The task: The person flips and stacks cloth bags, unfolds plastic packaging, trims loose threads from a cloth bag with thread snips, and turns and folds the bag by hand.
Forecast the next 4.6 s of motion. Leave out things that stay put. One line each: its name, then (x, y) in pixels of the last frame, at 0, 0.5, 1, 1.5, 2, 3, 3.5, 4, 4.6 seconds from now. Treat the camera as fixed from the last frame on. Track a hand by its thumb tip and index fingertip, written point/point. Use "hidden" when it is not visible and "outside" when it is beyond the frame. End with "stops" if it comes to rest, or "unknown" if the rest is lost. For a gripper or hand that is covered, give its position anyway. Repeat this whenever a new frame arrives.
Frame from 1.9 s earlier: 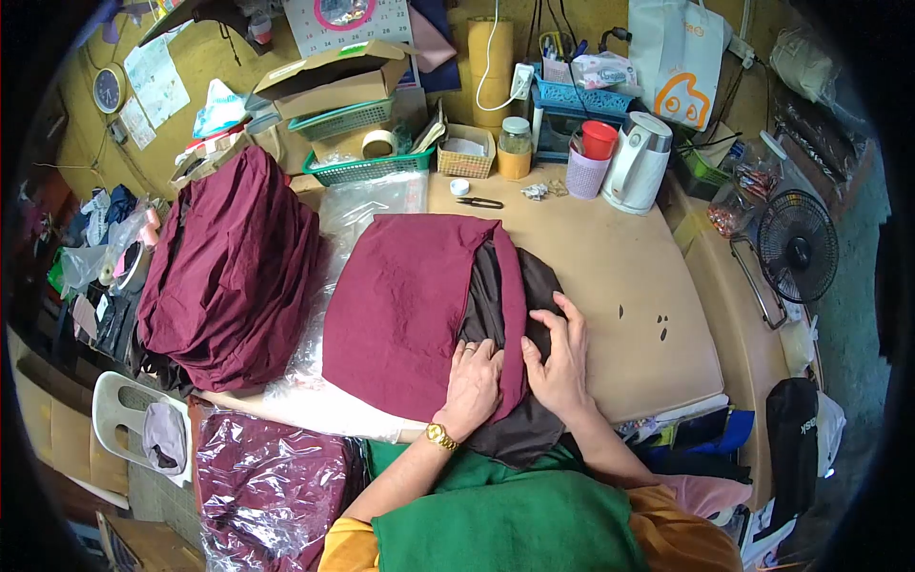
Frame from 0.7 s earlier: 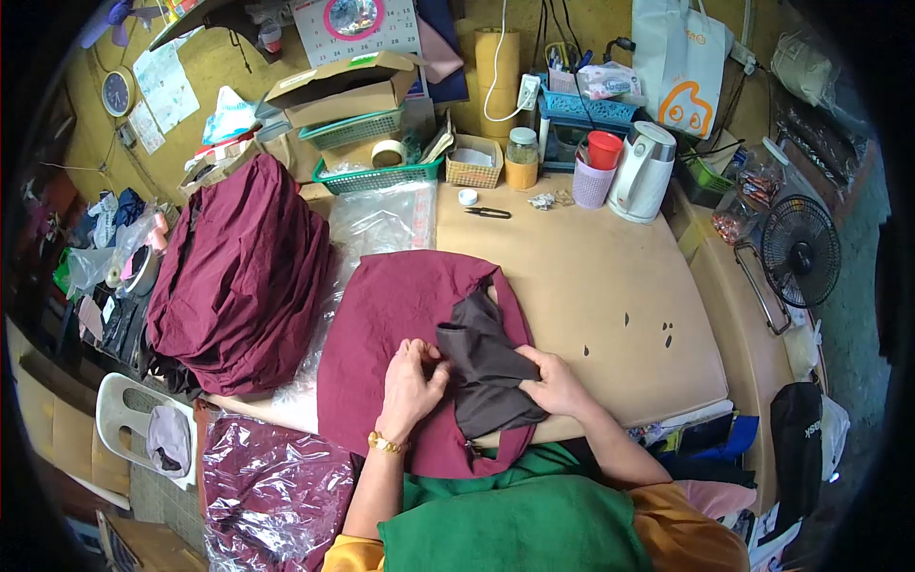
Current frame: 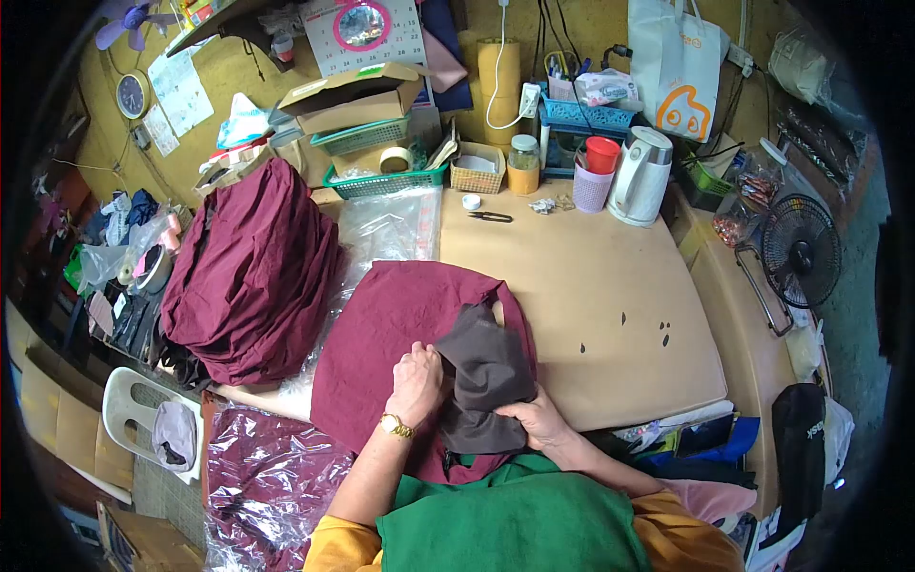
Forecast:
maroon cloth shoulder bag with dark lining: (415, 350) (447, 331) (450, 317) (483, 257) (454, 237) (459, 290) (472, 313) (449, 317) (438, 313)
left hand: (436, 368)/(426, 361) (430, 353)/(433, 345) (492, 398)/(478, 397) (506, 410)/(506, 407) (462, 325)/(452, 295) (456, 350)/(426, 339) (486, 413)/(453, 397) (342, 296)/(339, 303) (461, 377)/(462, 359)
right hand: (495, 408)/(489, 381) (481, 367)/(466, 344) (470, 352)/(457, 323) (462, 298)/(481, 253) (483, 291)/(511, 238) (518, 318)/(527, 288) (521, 348)/(522, 324) (543, 324)/(541, 314) (484, 374)/(483, 361)

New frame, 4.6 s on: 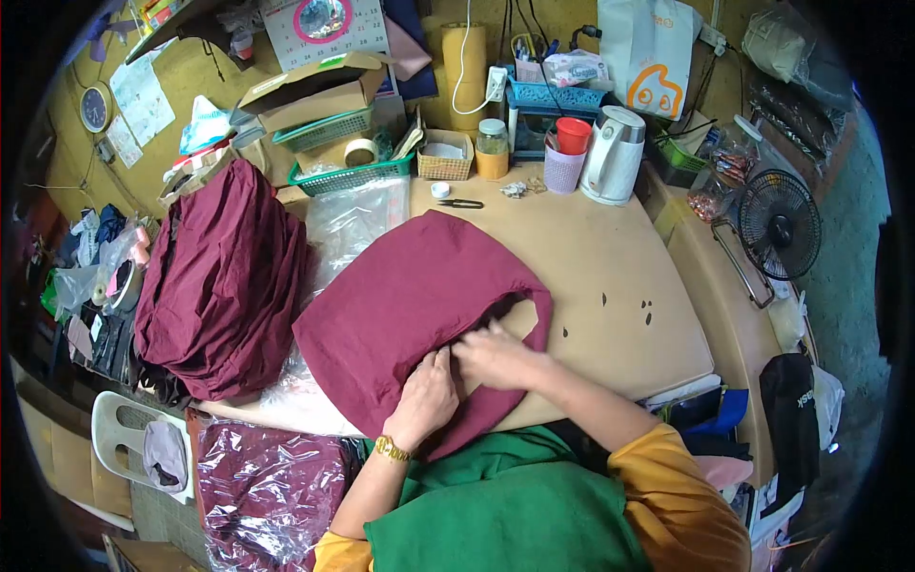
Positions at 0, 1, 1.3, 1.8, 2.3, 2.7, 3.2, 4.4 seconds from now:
maroon cloth shoulder bag with dark lining: (415, 307) (437, 306) (429, 287) (436, 293) (429, 287) (438, 290) (441, 291) (450, 295)
left hand: (444, 372)/(442, 353) (470, 379)/(463, 362) (455, 409)/(456, 397) (412, 385)/(403, 384) (452, 352)/(449, 347) (442, 347)/(439, 350) (444, 349)/(442, 353) (444, 350)/(443, 358)
right hand: (467, 367)/(464, 353) (489, 357)/(480, 341) (507, 272)/(509, 268) (440, 390)/(438, 374) (475, 343)/(482, 342) (456, 335)/(460, 335) (459, 330)/(465, 339) (594, 442)/(602, 438)

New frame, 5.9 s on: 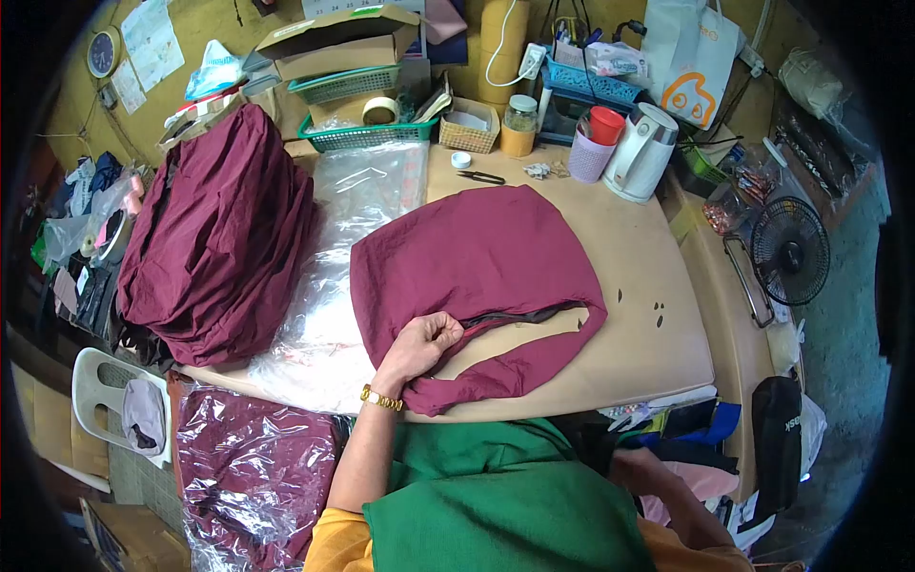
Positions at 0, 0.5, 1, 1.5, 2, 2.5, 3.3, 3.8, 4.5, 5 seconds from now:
maroon cloth shoulder bag with dark lining: (469, 272) (473, 276) (478, 283) (452, 290) (447, 292) (438, 286) (436, 299) (422, 307) stops
black thread snips: (482, 177) (482, 177) (482, 177) (482, 177) (482, 177) (482, 177) (566, 269) (513, 305) (493, 301) (471, 339)
left hand: (456, 333)/(456, 339) (472, 348)/(464, 345) (457, 339)/(452, 340) (499, 340)/(488, 334) (503, 346)/(496, 324) (481, 320)/(484, 318) (478, 332)/(478, 336) (471, 343)/(472, 350) (442, 324)/(450, 333) (445, 328)/(452, 342)
right hand: (611, 473)/(613, 474) (548, 359)/(560, 355) (527, 343)/(554, 352) (517, 344)/(538, 348) (505, 339)/(525, 343) (476, 181)/(475, 181) (535, 274)/(536, 264) (495, 322)/(497, 309) (496, 315)/(495, 295) (476, 349)/(484, 332)

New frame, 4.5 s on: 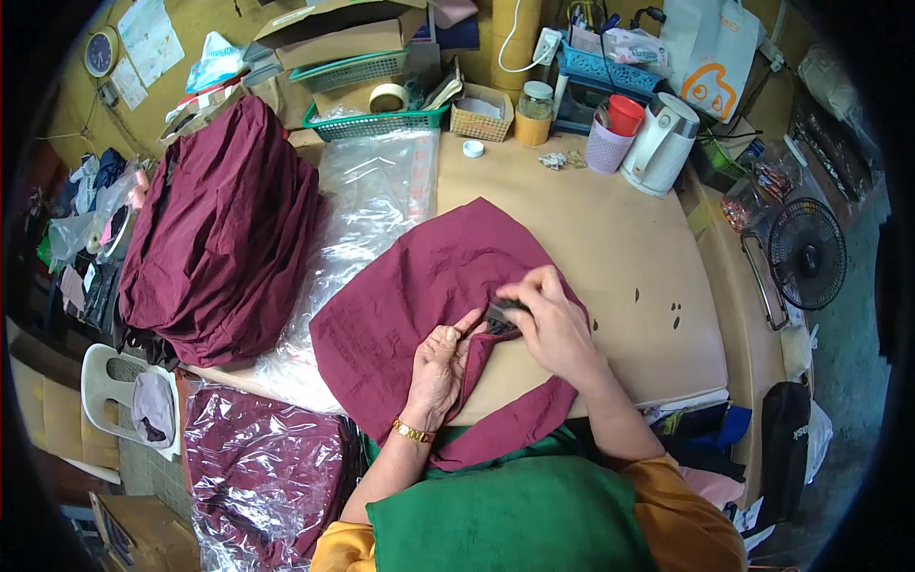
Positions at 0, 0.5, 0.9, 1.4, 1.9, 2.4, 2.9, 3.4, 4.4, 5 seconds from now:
maroon cloth shoulder bag with dark lining: (433, 307) (432, 311) (432, 318) (444, 318) (445, 280) (434, 279) (442, 262) (451, 267) (456, 265) (434, 269)
black thread snips: (508, 307) (483, 346) (555, 289) (565, 229) stops
left hand: (452, 327)/(461, 336) (456, 331)/(463, 346) (348, 361)/(371, 358) (359, 392)/(351, 398) (440, 372)/(438, 354) (463, 389)/(425, 344) (480, 380)/(462, 337) (421, 384)/(410, 391) (438, 391)/(419, 385) (337, 373)/(324, 363)
right hand: (509, 319)/(509, 298) (488, 354)/(496, 338) (543, 297)/(555, 289) (555, 274)/(564, 263) (514, 326)/(508, 317) (483, 309)/(500, 263) (504, 281)/(507, 266) (460, 375)/(473, 358) (445, 382)/(449, 383) (584, 266)/(577, 267)

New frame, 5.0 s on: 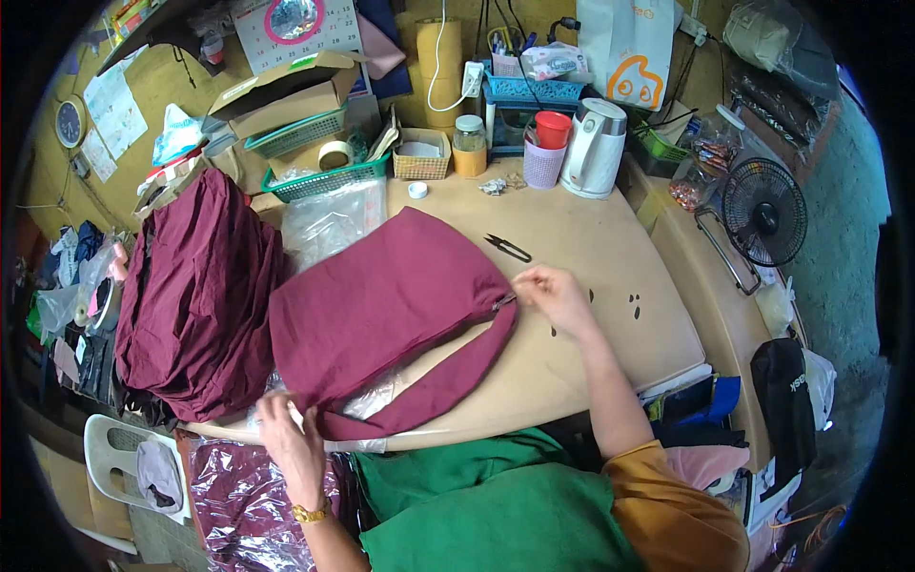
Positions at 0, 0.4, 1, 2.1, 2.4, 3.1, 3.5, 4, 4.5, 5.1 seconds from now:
maroon cloth shoulder bag with dark lining: (386, 305) (385, 306) (384, 303) (384, 295) (388, 290) (388, 290) (392, 286) (394, 287) (403, 283) (404, 284)
left hand: (316, 408)/(303, 400) (456, 385)/(446, 385) (453, 329)/(439, 340) (456, 346)/(436, 361) (464, 373)/(438, 382) (443, 325)/(435, 329) (465, 342)/(447, 340) (446, 346)/(430, 363) (460, 353)/(445, 358) (448, 340)/(432, 346)
right hand: (527, 278)/(521, 281) (487, 272)/(495, 288) (486, 302)/(500, 341) (477, 314)/(459, 328) (488, 294)/(472, 300) (479, 321)/(466, 324) (481, 313)/(469, 313) (459, 339)/(453, 313) (469, 351)/(450, 347) (458, 382)/(465, 387)

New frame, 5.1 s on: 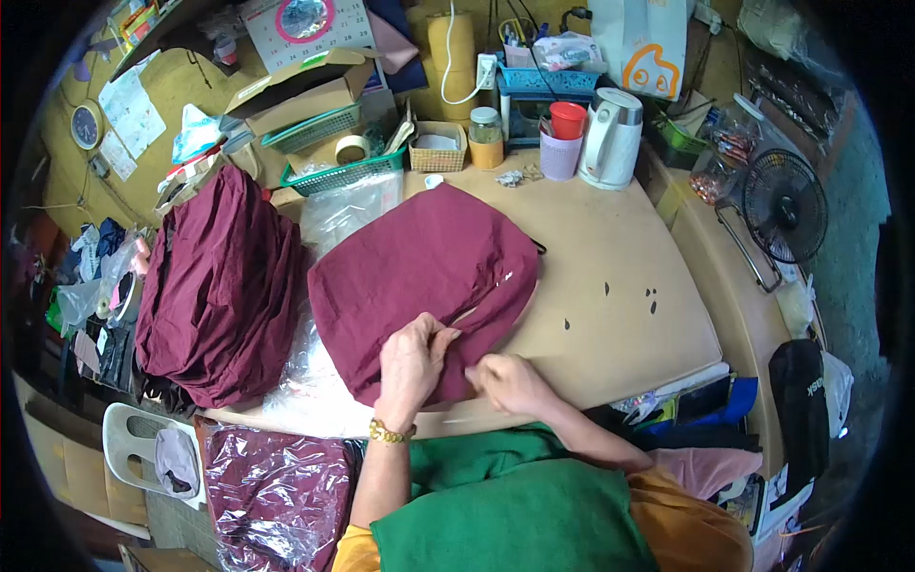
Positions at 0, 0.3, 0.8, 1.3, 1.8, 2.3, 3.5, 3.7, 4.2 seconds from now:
maroon cloth shoulder bag with dark lining: (415, 275) (412, 275) (398, 272) (398, 278) (400, 278) (406, 285) (421, 300) (345, 129) (436, 310)
left hand: (456, 331)/(441, 336) (463, 387)/(451, 380) (406, 350)/(408, 339) (385, 369)/(404, 359) (390, 367)/(407, 349) (398, 380)/(421, 355) (281, 277)/(282, 291) (163, 232)/(166, 234) (368, 389)/(339, 369)
right hand: (467, 373)/(475, 379) (464, 343)/(468, 333) (468, 325)/(475, 329) (420, 354)/(433, 343) (395, 345)/(411, 348) (411, 338)/(428, 344) (505, 189)/(510, 188) (585, 55)/(575, 45) (564, 332)/(569, 312)

